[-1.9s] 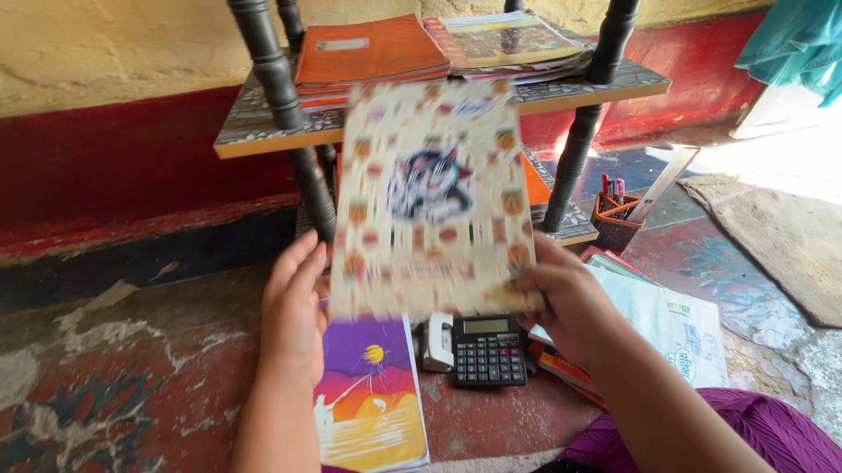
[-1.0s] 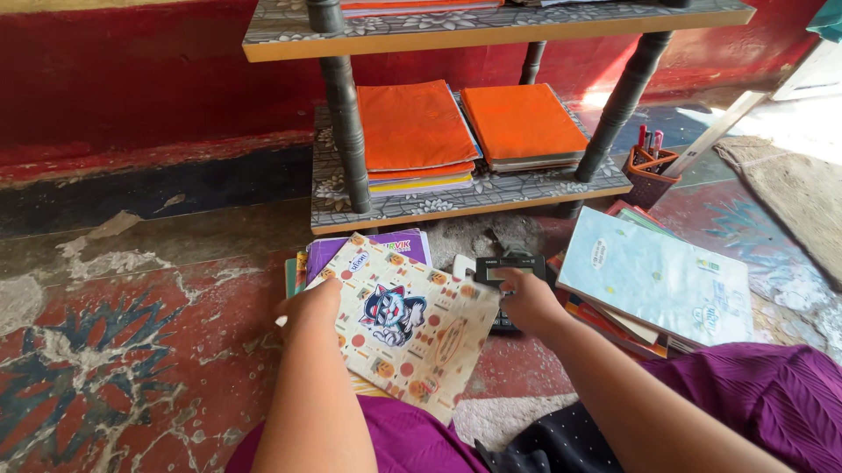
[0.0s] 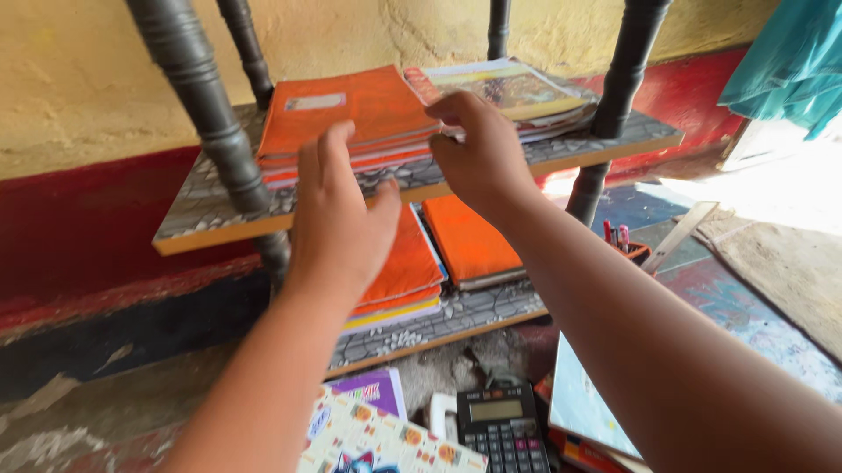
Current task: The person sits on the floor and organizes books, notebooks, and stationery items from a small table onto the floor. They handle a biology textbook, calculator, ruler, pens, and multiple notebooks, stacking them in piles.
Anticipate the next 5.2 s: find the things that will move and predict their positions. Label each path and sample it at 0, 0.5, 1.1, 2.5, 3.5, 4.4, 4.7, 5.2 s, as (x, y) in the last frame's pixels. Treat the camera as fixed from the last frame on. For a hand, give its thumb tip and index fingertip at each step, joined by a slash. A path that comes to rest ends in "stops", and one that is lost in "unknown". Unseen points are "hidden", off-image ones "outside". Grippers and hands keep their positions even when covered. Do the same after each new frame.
orange notebook with pink label: (345, 110) (346, 116) (350, 121) (458, 374) outside (364, 422) stops
plain orange notebook: hidden hidden hidden hidden hidden (339, 114) (342, 111) (354, 124)
left hand: (389, 185)/(348, 129) (333, 136)/(279, 128) (347, 171)/(314, 146) (266, 396)/(301, 384) (315, 408)/(281, 420) (368, 161)/(339, 101) (341, 116)/(285, 114) (351, 127)/(294, 144)
right hand: (440, 138)/(439, 111) (390, 140)/(414, 125) (417, 125)/(429, 133) (589, 364)/(579, 337) (464, 444)/(471, 398) (413, 113)/(420, 82) (383, 130)/(410, 110) (408, 129)/(444, 105)

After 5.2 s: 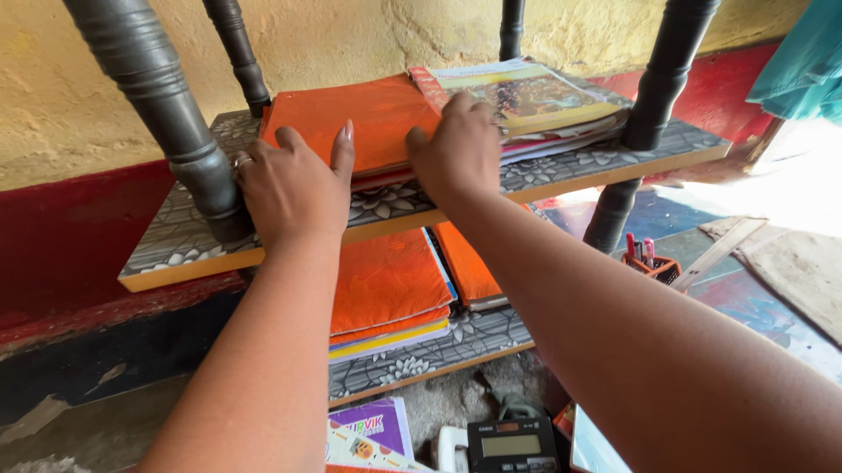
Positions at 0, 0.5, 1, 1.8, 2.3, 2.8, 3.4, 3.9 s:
plain orange notebook: (353, 127) (379, 122) (433, 187) (454, 437) outside outside stops
orange notebook with geometric pattern: hidden hidden (316, 159) (316, 159) (316, 159) (316, 159) (316, 159) (347, 127)
left hand: (348, 131)/(284, 151) (379, 190)/(338, 171) (437, 360)/(431, 339) (300, 466)/outside (335, 432)/(311, 428) (370, 442)/(348, 418) (374, 164)/(361, 127) (359, 157)/(291, 157)
right hand: (414, 132)/(456, 105) (459, 132)/(477, 99) (525, 254)/(572, 244) (567, 463)/(557, 425) outside (495, 381)/(491, 350) (417, 147)/(433, 117) (408, 145)/(445, 130)

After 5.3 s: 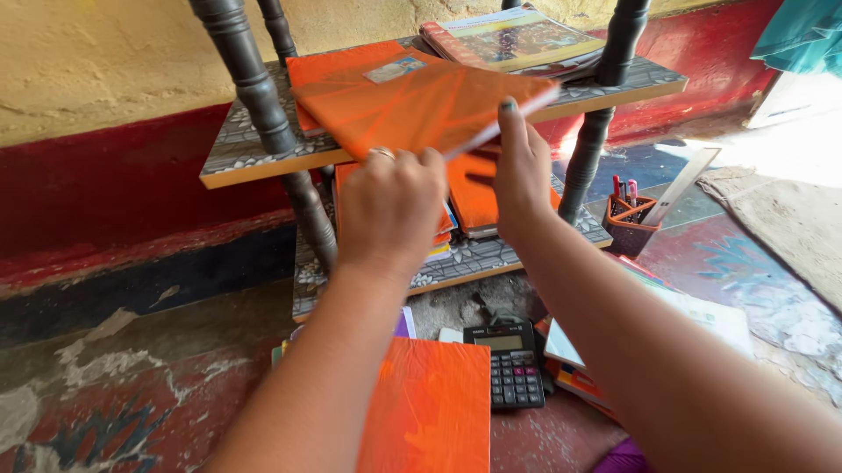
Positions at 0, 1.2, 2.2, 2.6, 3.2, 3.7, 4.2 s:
orange notebook with geometric pattern: (421, 105) (440, 361) (398, 390) stops
orange notebook with dark smudge: (329, 66) (329, 66) (329, 66) (329, 66) (372, 76) (386, 80) (391, 89)
left hand: (419, 176)/(420, 180) (341, 354)/(331, 373) (332, 320)/(293, 303) (378, 200)/(347, 160) (387, 111)/(335, 94) (399, 120)/(338, 94) (399, 153)/(366, 117)
right hand: (502, 115)/(489, 128) (538, 361)/(523, 346) (483, 292)/(486, 267) (467, 149)/(473, 120) (415, 112)/(450, 89) (440, 83)/(474, 64) (469, 65)/(469, 77)

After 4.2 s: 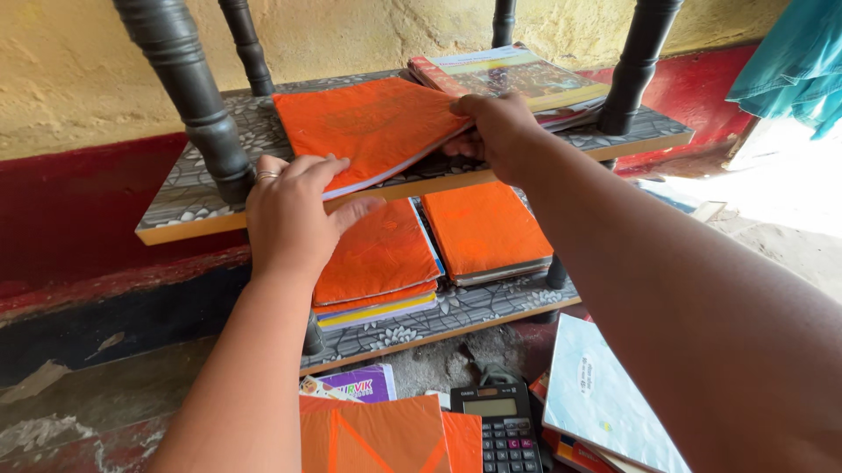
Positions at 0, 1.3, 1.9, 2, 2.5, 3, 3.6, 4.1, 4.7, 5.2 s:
orange notebook with dark smudge: (371, 129) outside outside outside stops
yellow textbook with red spine and crowd photo: (510, 79) (510, 79) (510, 79) (510, 79) (510, 79) (510, 79) (513, 73) (486, 78) (484, 74) (479, 89)
left hand: (377, 205)/(341, 163) (264, 402)/(231, 399) (300, 391)/(273, 388) (301, 390)/(273, 386) (356, 389)/(328, 370) (413, 265)/(388, 229) (483, 142)/(428, 98) (501, 148)/(448, 96) (498, 119)/(435, 100) (421, 106)/(400, 143)
right hand: (457, 106)/(457, 119) (574, 438)/(559, 415) outside/(409, 412) outside/(401, 416) (460, 390)/(453, 339) (550, 262)/(555, 225) (511, 106)/(559, 66) (488, 99)/(540, 46) (504, 85)/(551, 97) (514, 108)/(537, 129)

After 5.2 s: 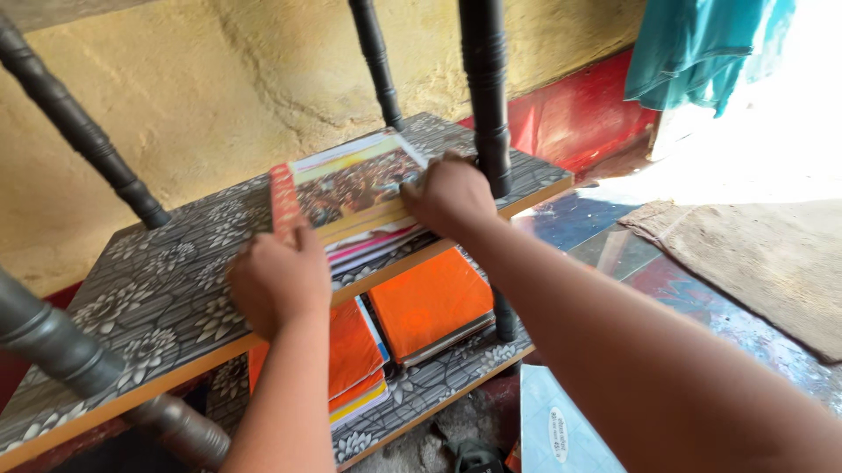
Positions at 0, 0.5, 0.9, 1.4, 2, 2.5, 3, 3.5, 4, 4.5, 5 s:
yellow textbook with red spine and crowd photo: (355, 188) (351, 196) (350, 207) (445, 312) (665, 413) (729, 433) stops
white booklet with pink lettering: hidden hidden hidden (345, 196) (345, 196) (345, 196) (345, 196) (345, 196) (356, 199) (392, 232) (511, 328)
left hand: (300, 221)/(293, 258) (300, 242)/(284, 271) (279, 245)/(284, 254) (517, 380)/(493, 359) (523, 454)/(515, 439) (563, 449)/(545, 447) (527, 330)/(512, 313) (399, 284)/(346, 241) (371, 267)/(351, 248) (410, 325)/(424, 311) (663, 454)/(623, 430)
right hand: (404, 187)/(436, 197) (410, 188)/(436, 188) (420, 203)/(448, 190) (576, 304)/(558, 283) (739, 392)/(713, 345) (714, 356)/(698, 318) (619, 358)/(603, 317) (484, 291)/(473, 236) (423, 225)/(449, 197) (477, 243)/(504, 231) (644, 334)/(631, 298)

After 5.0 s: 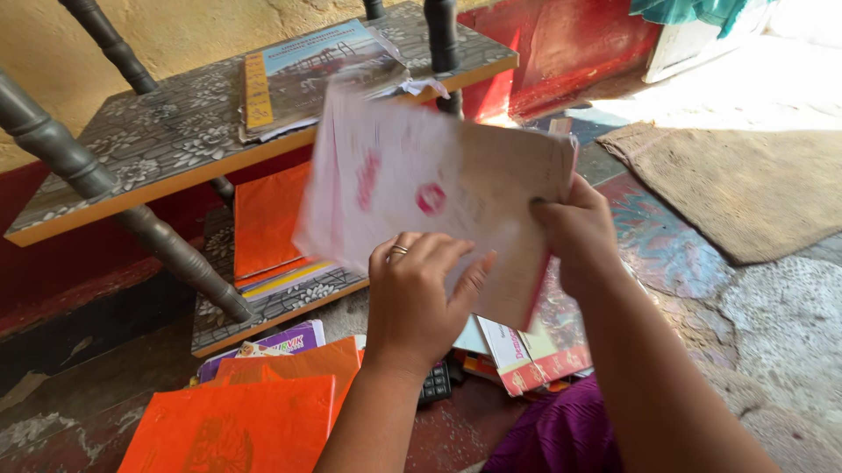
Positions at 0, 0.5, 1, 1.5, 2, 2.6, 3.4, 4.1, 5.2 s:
white booklet with pink lettering: (434, 204) (536, 309) (505, 334) stops
blue economics textbook with yellow spine: (322, 75) (322, 75) (322, 75) (322, 75) (313, 78) (369, 109) (565, 280) (568, 302) (639, 274)
left hand: (488, 258)/(469, 247) (475, 250)/(467, 250) (420, 225)/(411, 204) (342, 146)/(287, 96) (333, 154)/(307, 111) (423, 179)/(421, 174) (490, 290)/(464, 263) (497, 321)/(445, 308) (575, 297)/(504, 297)
right hand: (533, 205)/(531, 176) (597, 263)/(597, 244) (545, 223)/(545, 202) (408, 128)/(417, 87) (409, 112)/(431, 92) (450, 139)/(465, 131) (637, 265)/(636, 246) (626, 262)/(632, 255) (598, 260)/(592, 254)

